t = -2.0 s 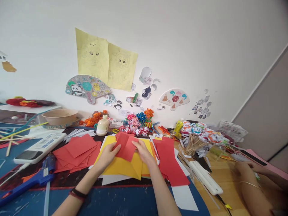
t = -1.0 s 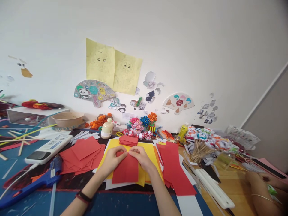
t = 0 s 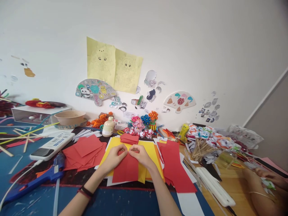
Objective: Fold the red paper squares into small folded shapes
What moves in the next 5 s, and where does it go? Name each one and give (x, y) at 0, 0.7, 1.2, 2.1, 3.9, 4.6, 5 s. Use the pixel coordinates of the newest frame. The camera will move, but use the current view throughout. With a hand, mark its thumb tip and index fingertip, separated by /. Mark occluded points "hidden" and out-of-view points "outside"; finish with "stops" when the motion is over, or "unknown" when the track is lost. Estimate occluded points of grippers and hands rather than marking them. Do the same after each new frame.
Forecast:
folded red paper piece: (126, 168) (125, 165) (124, 164) (120, 161) (121, 147) stops
folded red paper piece: hidden hidden hidden (131, 162) (135, 147) (135, 148) (136, 146)
left hand: (127, 151)/(127, 153) (126, 148)/(127, 150) (123, 148)/(123, 150) (122, 147)/(122, 148) (121, 145)/(118, 153) (123, 148)/(122, 144) (123, 144)/(124, 145)
right hand: (128, 151)/(128, 152) (128, 148)/(127, 149) (129, 150)/(130, 153) (131, 149)/(131, 150) (133, 148)/(132, 146) (134, 146)/(134, 148) (137, 143)/(135, 148)

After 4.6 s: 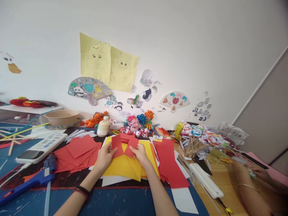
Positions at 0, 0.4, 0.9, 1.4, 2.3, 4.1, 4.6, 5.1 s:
folded red paper piece: (117, 146) (118, 145) (124, 149) (122, 147) (119, 144) (125, 136) (125, 137) (129, 138)
folded red paper piece: (131, 147) (132, 145) (125, 149) (123, 148) (120, 144) hidden hidden hidden
left hand: (119, 148)/(118, 144) (119, 143)/(120, 144) (121, 146)/(119, 152) (120, 147)/(116, 153) (119, 145)/(113, 152) (100, 139)/(99, 140) (113, 145)/(117, 142) (123, 149)/(125, 146)
right hand: (130, 146)/(130, 147) (133, 142)/(131, 147) (126, 148)/(122, 149) (124, 148)/(126, 154) (124, 148)/(125, 149) unknown

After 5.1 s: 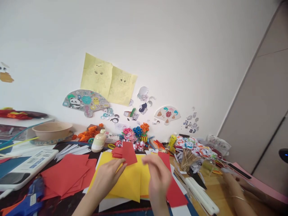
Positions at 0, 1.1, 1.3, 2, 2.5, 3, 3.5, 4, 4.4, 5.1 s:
folded red paper piece: (129, 153) (124, 162) (123, 162) (125, 161) (126, 169) (123, 169) (123, 169) (123, 169) (121, 174) (121, 178)
left hand: (123, 166)/(125, 163) (117, 169)/(123, 154) (118, 173)/(122, 153) (122, 169)/(124, 153) (126, 163)/(126, 161) (125, 163)/(124, 163) (126, 163)/(125, 164) (127, 163)/(126, 165) (125, 161)/(124, 163) (123, 161)/(122, 163)

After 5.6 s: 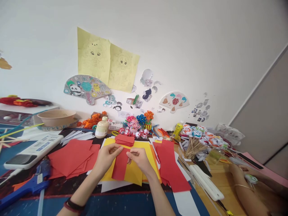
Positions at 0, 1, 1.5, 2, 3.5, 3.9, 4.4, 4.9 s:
folded red paper piece: (121, 164) (121, 165) (120, 165) (120, 164) (126, 157) (130, 152) (130, 150) (130, 150)
left hand: (123, 147)/(123, 150) (125, 150)/(120, 156) (125, 150)/(120, 155) (122, 147)/(119, 154) (125, 149)/(122, 158) (126, 150)/(122, 160) (124, 149)/(123, 156) (122, 150)/(115, 162)
right hand: (128, 152)/(128, 159) (128, 152)/(127, 157) (128, 152)/(127, 157) (127, 151)/(127, 159) (134, 146)/(134, 153) (138, 144)/(137, 151) (140, 143)/(138, 149) (139, 143)/(137, 149)

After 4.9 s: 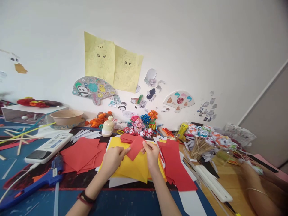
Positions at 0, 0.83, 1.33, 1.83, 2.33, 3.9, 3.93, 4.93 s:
folded red paper piece: (135, 148) (139, 156) (130, 152) (131, 164) (116, 146) (130, 147) (130, 147) (136, 155)
left hand: (128, 148)/(121, 159) (130, 155)/(128, 161) (127, 145)/(126, 150) (131, 150)/(126, 158) (111, 139)/(111, 143) (126, 146)/(125, 145) (125, 146)/(125, 145) (131, 153)/(137, 142)
right hand: (144, 142)/(142, 148) (144, 143)/(144, 145) (137, 147)/(136, 150) (133, 153)/(132, 159) (134, 151)/(132, 148) (138, 145)/(134, 140) (139, 145)/(135, 139) (139, 145)/(145, 134)

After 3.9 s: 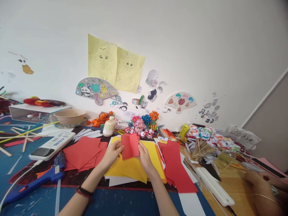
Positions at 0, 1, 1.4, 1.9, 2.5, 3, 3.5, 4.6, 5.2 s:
folded red paper piece: (130, 146) (136, 154) (135, 147) (133, 147) (131, 163) (139, 147) (132, 152) (130, 153) (132, 164)
left hand: (126, 145)/(125, 144) (131, 152)/(138, 142) (133, 151)/(136, 139) (132, 149)/(133, 146) (131, 151)/(132, 156) (128, 144)/(129, 149) (128, 145)/(127, 148) (127, 146)/(126, 150) (129, 155)/(129, 160)
right hand: (139, 144)/(135, 139) (139, 145)/(146, 134) (137, 150)/(143, 134) (136, 149)/(140, 138) (136, 148)/(135, 150) (147, 142)/(145, 143) (138, 146)/(137, 150) (138, 145)/(136, 147) (134, 148)/(135, 151)

